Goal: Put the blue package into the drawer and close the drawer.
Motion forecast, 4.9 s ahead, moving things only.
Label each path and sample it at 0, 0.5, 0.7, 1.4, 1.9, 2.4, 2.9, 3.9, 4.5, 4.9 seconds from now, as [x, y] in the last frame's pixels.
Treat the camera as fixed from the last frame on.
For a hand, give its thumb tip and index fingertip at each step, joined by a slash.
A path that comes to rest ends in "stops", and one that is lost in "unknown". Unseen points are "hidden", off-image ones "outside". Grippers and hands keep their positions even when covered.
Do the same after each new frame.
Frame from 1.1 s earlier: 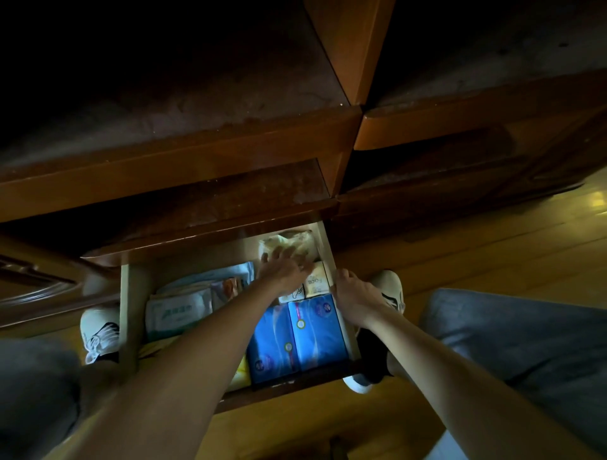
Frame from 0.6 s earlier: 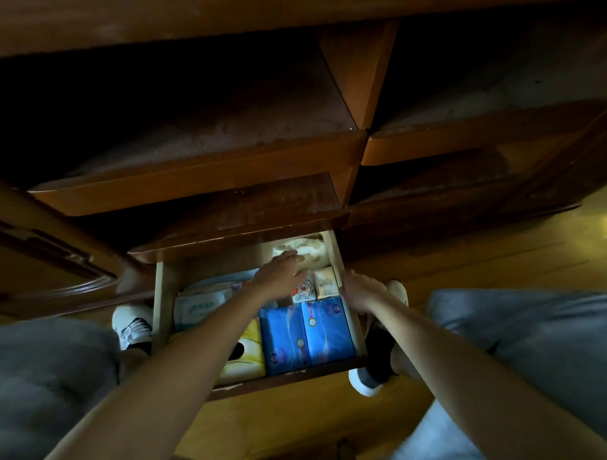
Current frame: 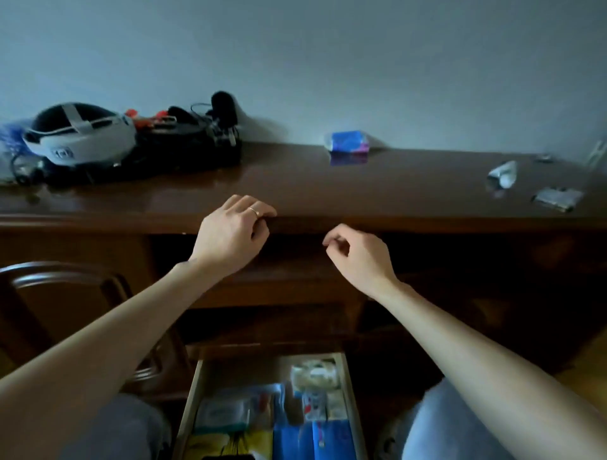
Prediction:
blue and pink tissue package: [347, 142] [347, 142] [347, 142] [345, 137] [328, 156] [321, 290] [258, 406] [270, 389] [299, 369] [307, 369]
left hand: [259, 219]/[270, 212] [295, 155]/[300, 158] [294, 153]/[297, 157] [308, 155]/[301, 151] [316, 168]/[310, 164] [293, 335]/[311, 298] [242, 399]/[239, 412] [256, 386]/[242, 393] [282, 354]/[281, 363] unknown
right hand: [331, 243]/[325, 245] [318, 187]/[325, 187] [332, 156]/[335, 166] [331, 151]/[341, 154] [342, 166]/[333, 164] [327, 292]/[331, 287] [259, 419]/[264, 420] [308, 393]/[308, 391] [316, 406]/[315, 402] [317, 413]/[314, 410]

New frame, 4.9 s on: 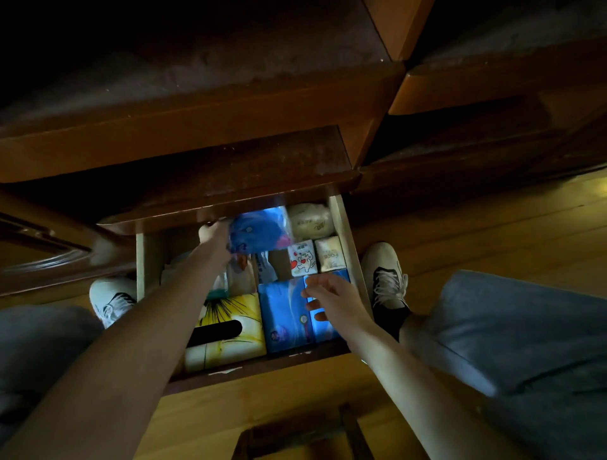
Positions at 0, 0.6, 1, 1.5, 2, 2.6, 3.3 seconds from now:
blue and pink tissue package: [291, 225] [307, 220] [306, 220] [297, 227] [297, 227] [297, 227] hidden
wooden drawer: [251, 296] [251, 296] [251, 296] [251, 296] [253, 297] [246, 270] [242, 223]
right hand: [308, 284]/[304, 280] [305, 289]/[302, 283] [303, 290]/[299, 285] [282, 334]/[291, 319] [304, 356]/[311, 353] [295, 324]/[308, 312] [293, 218]/[277, 162]

